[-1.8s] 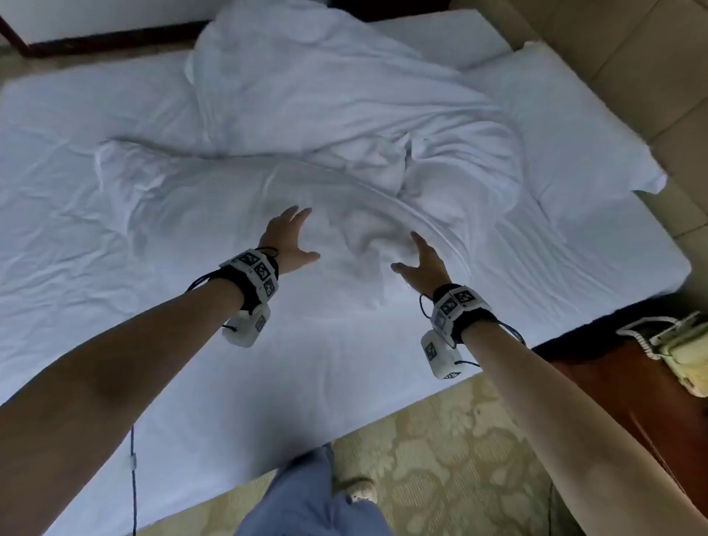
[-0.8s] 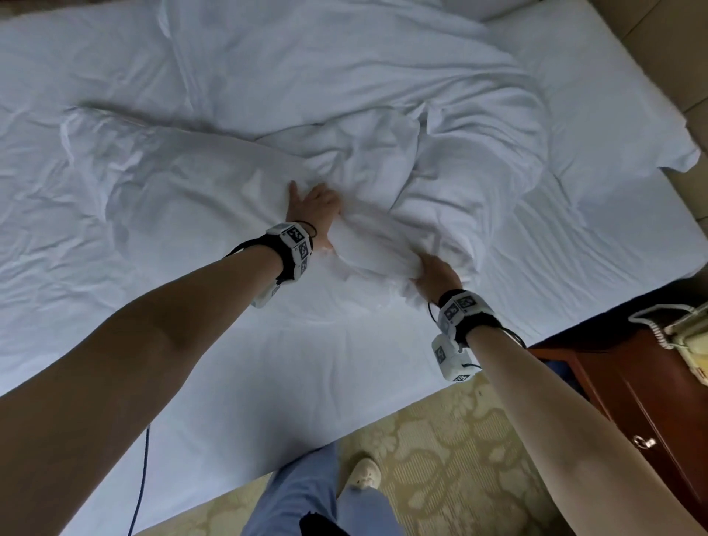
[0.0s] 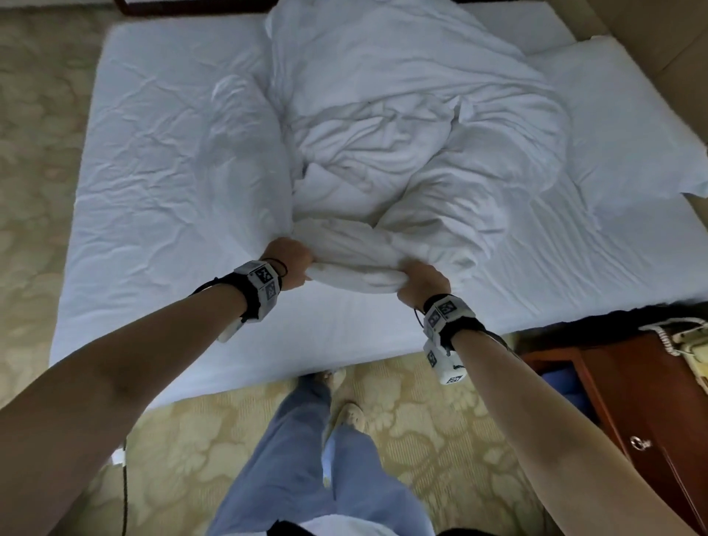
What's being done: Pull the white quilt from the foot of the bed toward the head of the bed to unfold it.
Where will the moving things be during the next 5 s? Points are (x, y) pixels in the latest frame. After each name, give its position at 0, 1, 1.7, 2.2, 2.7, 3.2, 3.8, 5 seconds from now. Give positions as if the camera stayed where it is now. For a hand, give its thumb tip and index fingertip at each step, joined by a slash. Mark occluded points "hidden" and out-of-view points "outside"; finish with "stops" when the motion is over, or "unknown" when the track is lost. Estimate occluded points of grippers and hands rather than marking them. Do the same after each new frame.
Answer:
white quilt: (382, 149) (345, 173) (309, 154) (300, 171) (263, 192) (129, 220) (115, 278) (319, 222)
left hand: (310, 273)/(305, 265) (213, 267)/(223, 243) (182, 198)/(172, 186) (168, 245)/(138, 240) (46, 279)/(42, 275) outside outside (329, 326)/(333, 297)
right hand: (408, 287)/(402, 273) (296, 307)/(315, 281) (230, 245)/(227, 221) (219, 305)/(197, 301) (166, 319)/(154, 311) (19, 324)/(9, 314) (86, 417)/(88, 399) (419, 329)/(437, 321)

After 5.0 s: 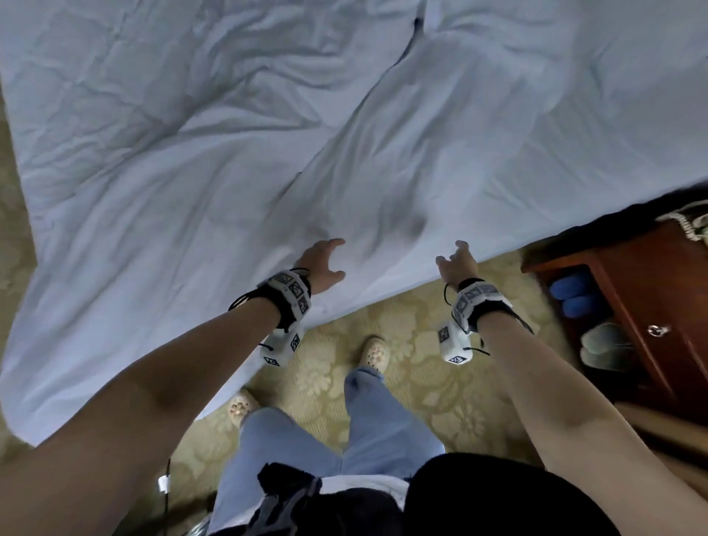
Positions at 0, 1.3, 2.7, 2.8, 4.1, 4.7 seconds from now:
white quilt: (310, 155) (305, 143) (378, 127) (404, 132) (393, 127) (427, 125)
left hand: (344, 273)/(341, 240) (365, 221)/(359, 216) (424, 233)/(410, 217) (469, 236)/(447, 194) (485, 201)/(473, 199) (515, 242)/(507, 223)
right hand: (440, 259)/(457, 247) (421, 154)/(426, 154) (531, 176)/(526, 184) (543, 185)/(545, 186) (505, 181)/(508, 177) (654, 136)/(654, 124)

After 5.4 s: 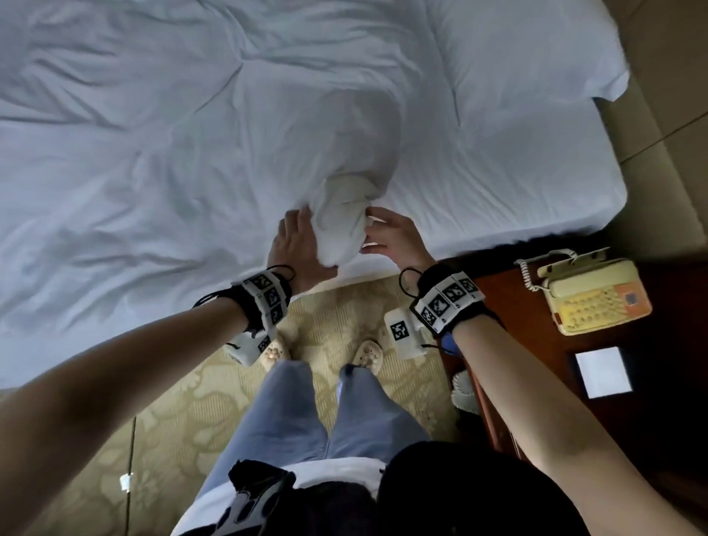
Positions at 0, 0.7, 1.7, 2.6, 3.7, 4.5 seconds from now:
white quilt: (210, 144) (158, 137) (229, 97) (371, 93) (379, 44) (542, 40)
left hand: (339, 270)/(307, 213) (249, 194)/(247, 188) (347, 225)/(348, 202) (479, 164)/(479, 140) (421, 92)/(438, 69) outside
right hand: (364, 230)/(358, 215) (318, 190)/(309, 208) (502, 86)/(514, 38) (554, 183)/(552, 173) (524, 158)/(531, 157) (703, 121)/outside

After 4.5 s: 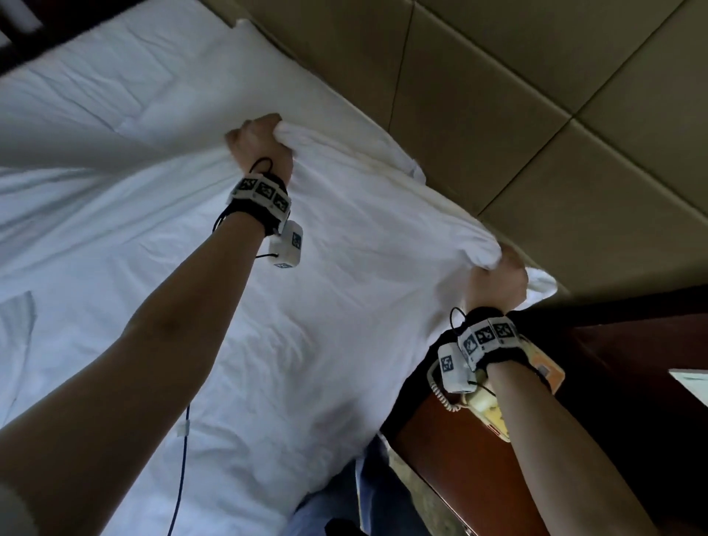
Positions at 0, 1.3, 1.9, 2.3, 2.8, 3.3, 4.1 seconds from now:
white quilt: (288, 309) (307, 207) (305, 268) (314, 283) (307, 292) (301, 300) (267, 313)
left hand: (277, 153)/(290, 137) (399, 214)/(397, 175) (423, 358)/(415, 299) (426, 354)/(418, 314) (412, 364)/(411, 333) (394, 357)/(402, 315) (359, 356)/(359, 322)
right hand: (491, 264)/(493, 245) (473, 293)/(488, 303) (497, 267)/(483, 272) (521, 261)/(527, 259) (489, 314)/(506, 291) (454, 275)/(476, 278) (431, 282)/(451, 271)

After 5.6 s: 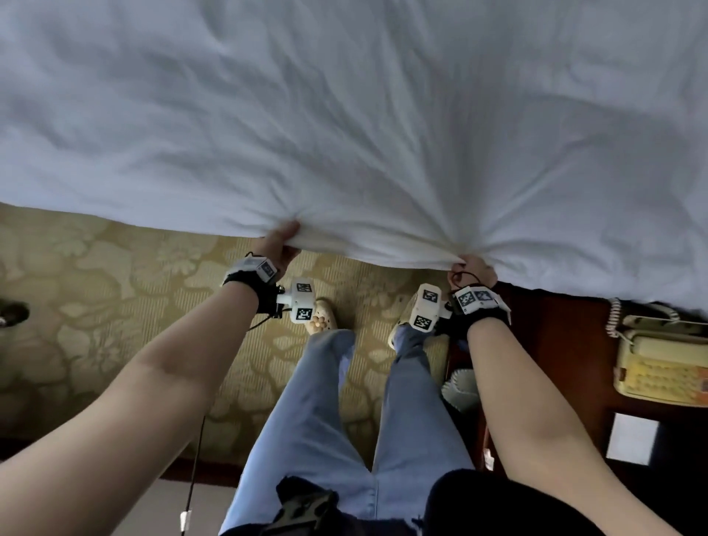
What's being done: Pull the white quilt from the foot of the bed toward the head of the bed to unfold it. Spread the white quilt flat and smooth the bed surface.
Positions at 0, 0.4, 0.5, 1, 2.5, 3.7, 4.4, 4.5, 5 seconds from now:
white quilt: (354, 127) (339, 148) (336, 144) outside outside outside outside outside outside
left hand: (300, 227)/(297, 227) (292, 260)/(290, 259) (291, 256)/(290, 259) (252, 215)/(258, 217) outside outside outside outside outside
right hand: (459, 258)/(463, 261) (449, 277)/(445, 280) (437, 271)/(457, 273) (399, 210)/(398, 213) outside outside outside outside outside

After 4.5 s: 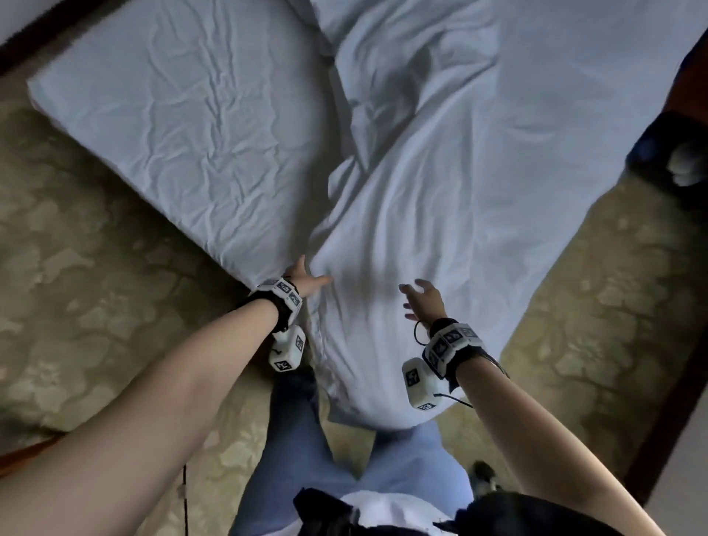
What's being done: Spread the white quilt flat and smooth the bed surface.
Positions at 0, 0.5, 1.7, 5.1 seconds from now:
white quilt: (465, 166) (438, 220) (436, 140) hidden
left hand: (332, 278)/(300, 255) (353, 231)/(325, 239) (371, 302)/(357, 273) unknown
right hand: (401, 286)/(413, 281) (367, 318)/(367, 323) (400, 397)/(396, 400) unknown

